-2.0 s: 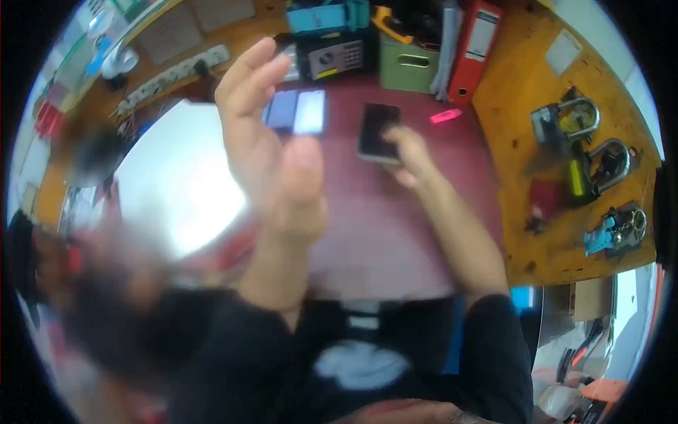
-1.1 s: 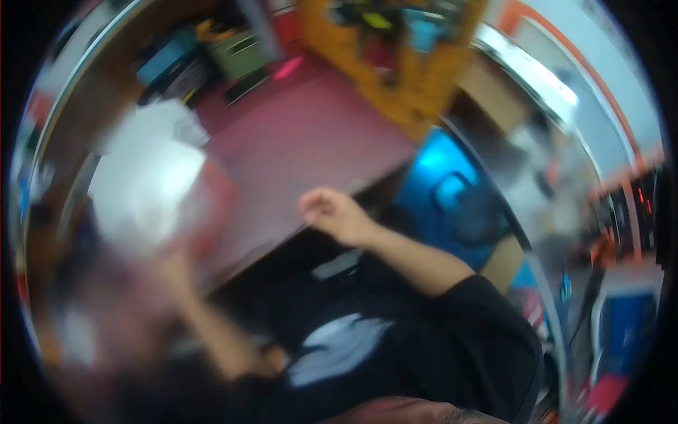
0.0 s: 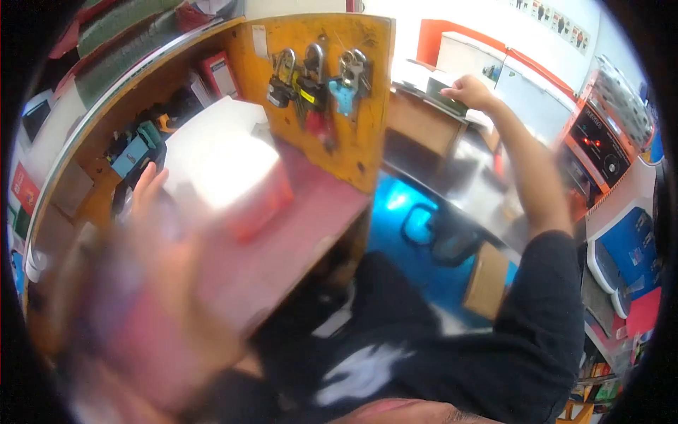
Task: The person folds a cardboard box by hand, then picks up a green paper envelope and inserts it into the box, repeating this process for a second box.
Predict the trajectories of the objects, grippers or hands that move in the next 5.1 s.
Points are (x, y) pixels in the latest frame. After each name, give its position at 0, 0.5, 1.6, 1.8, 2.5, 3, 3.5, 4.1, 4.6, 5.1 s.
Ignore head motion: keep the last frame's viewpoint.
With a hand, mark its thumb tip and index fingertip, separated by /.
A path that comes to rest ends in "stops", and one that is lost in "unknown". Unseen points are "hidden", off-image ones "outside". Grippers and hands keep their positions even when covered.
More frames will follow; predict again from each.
red and green cardboard box: (443, 93) (462, 13) (159, 195) (152, 231) (125, 248) (120, 242) (164, 285) (202, 284) (240, 315) (236, 312)
left hand: (203, 205)/(163, 171) outside (187, 258)/(128, 225) (199, 270)/(183, 250) (142, 271)/(164, 245) (121, 286)/(135, 247) (140, 288)/(150, 241) (194, 302)/(202, 302) (189, 319)/(222, 297) (232, 316)/(234, 290)
right hand: (441, 93)/(459, 100) outside (213, 218)/(202, 213) (107, 222)/(139, 190) (92, 244)/(71, 225) (165, 277)/(130, 299) (232, 343)/(201, 306) (271, 328)/(234, 241) (275, 303)/(260, 301) (291, 300)/(268, 289)

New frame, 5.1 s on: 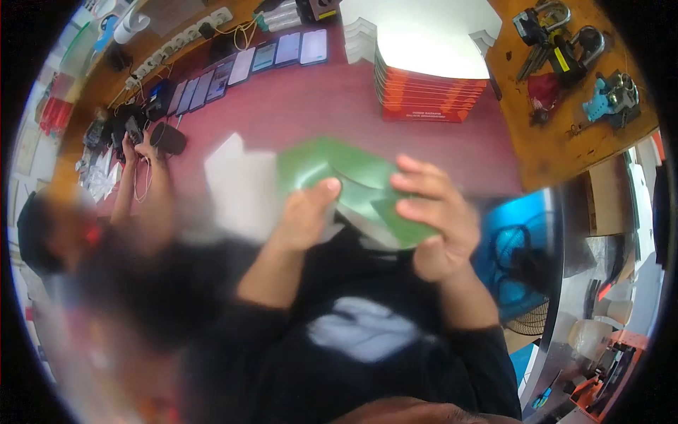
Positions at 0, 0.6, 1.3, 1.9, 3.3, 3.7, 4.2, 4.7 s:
stack of open red and white boxes: (429, 61) (429, 61) (429, 61) (402, 33) (406, 157) (406, 157) (406, 157) (377, 145)
red and green cardboard box: (334, 191) (348, 134) (382, 132) (527, 59) (397, 53) (400, 52) (392, 66) (362, 67)
left hand: (323, 188)/(349, 161) (353, 195)/(359, 182) (361, 214)/(327, 218) (410, 90)/(386, 46) (408, 132)/(394, 130) (428, 97)/(405, 94) (331, 55)/(326, 45) (304, 109)/(302, 72)
right hand: (416, 244)/(397, 201) (400, 195)/(395, 154) (387, 185)/(395, 154) (533, 145)/(550, 106) (425, 143)/(423, 135) (453, 134)/(446, 117) (451, 123)/(449, 97) (421, 86)/(416, 62)

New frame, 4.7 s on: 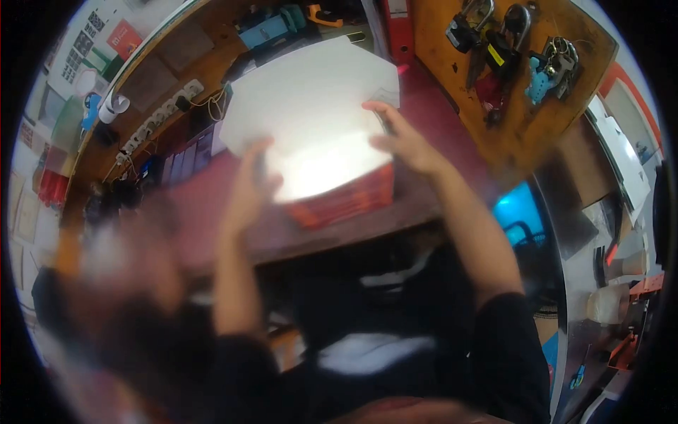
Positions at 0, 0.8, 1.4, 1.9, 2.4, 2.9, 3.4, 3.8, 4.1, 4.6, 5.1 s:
stack of open red and white boxes: (339, 196) (270, 137) (235, 138) stops
red and green cardboard box: hidden (620, 146) (625, 141) hidden (332, 93) (399, 215) (371, 190) (330, 203) (333, 201) (364, 217) (415, 242)
left hand: (275, 177)/(269, 142) (256, 192)/(243, 184) (368, 399)/(442, 367) (519, 233)/(532, 187) (336, 170)/(341, 154) (374, 227)/(391, 238) (351, 212)/(369, 211) (312, 203)/(340, 146) (344, 238)/(353, 164) (323, 220)/(341, 162) (308, 214)/(330, 171)
right hand: (369, 132)/(362, 109) (619, 185)/(619, 185) (651, 155)/(650, 164) unknown

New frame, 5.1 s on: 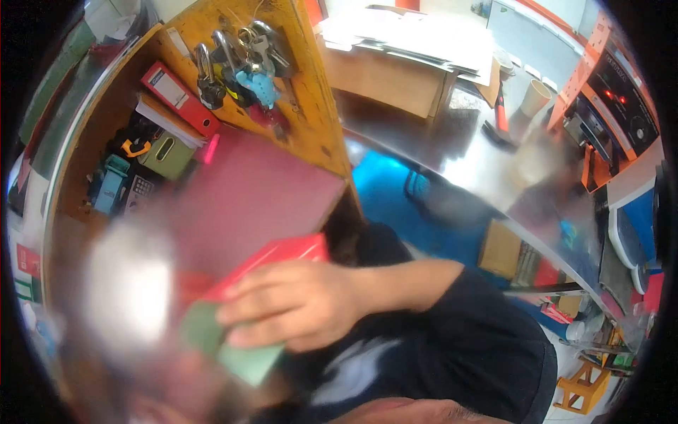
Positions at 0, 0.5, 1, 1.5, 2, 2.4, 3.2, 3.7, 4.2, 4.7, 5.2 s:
red and green cardboard box: (244, 313) (219, 313) (186, 288) (246, 259) (213, 276) (217, 204) (156, 270) (147, 303) (140, 294) (150, 285) (153, 277)
left hand: (185, 337)/(177, 301) (234, 323)/(216, 286) (251, 320)/(258, 294) (262, 351)/(257, 341) (247, 318)/(234, 333) (163, 339)/(152, 340) (169, 324)/(156, 307) (198, 327)/(174, 321) (197, 322)/(197, 325) (189, 289)/(189, 284) (140, 307)/(142, 307)
right hand: (280, 346)/(236, 334) (285, 317)/(251, 300) (268, 343)/(232, 296) (284, 242)/(281, 234) (252, 304)/(236, 271) (264, 250)/(257, 210) (164, 250)/(149, 226) (195, 316)/(166, 289) (208, 303)/(200, 304) (211, 278)/(186, 277) (203, 251)/(190, 249)

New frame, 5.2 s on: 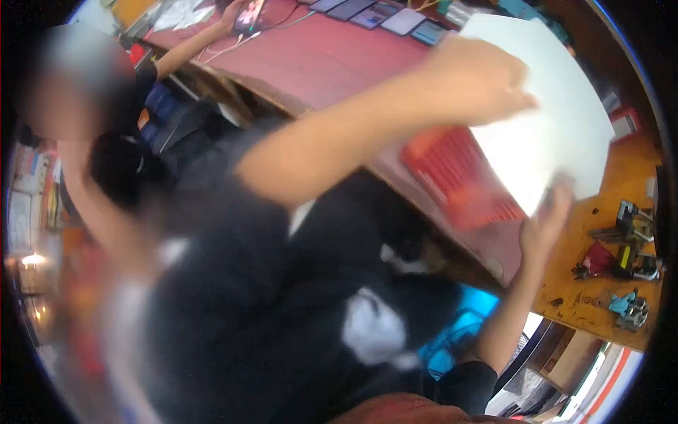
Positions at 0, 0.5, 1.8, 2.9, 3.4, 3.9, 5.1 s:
stack of open red and white boxes: (461, 180) (461, 180) (444, 45) (422, 36) stops
red and green cardboard box: (535, 127) (514, 119) hidden hidden hidden hidden hidden
red and green cardboard box: hidden hidden (599, 367) (597, 391) (600, 388) hidden (464, 253)
left hand: (529, 109)/(504, 91) (461, 129)/(469, 81) (394, 56)/(386, 38) unknown
right hand: (537, 195)/(543, 181) (550, 175)/(548, 150) (581, 382)/(578, 385) unknown

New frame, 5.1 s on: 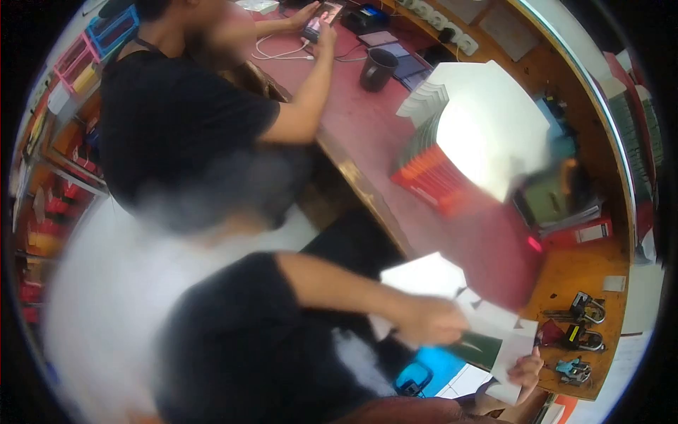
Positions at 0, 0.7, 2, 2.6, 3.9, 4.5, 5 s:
red and green cardboard box: (466, 323) (432, 321) (486, 304) (440, 330) (486, 294) (509, 329) (522, 318)
left hand: (454, 339)/(445, 338) (460, 351)/(447, 344) (510, 300)/(515, 297) (472, 365)/(470, 354) (484, 371)/(487, 352) (445, 369)/(439, 361) (480, 383)/(478, 371)
right hand: (504, 359)/(528, 357) (482, 360)/(492, 339) (423, 357)/(499, 353) (464, 390)/(497, 359) (462, 395)/(500, 350) (504, 383)/(503, 374) (480, 372)/(498, 363)

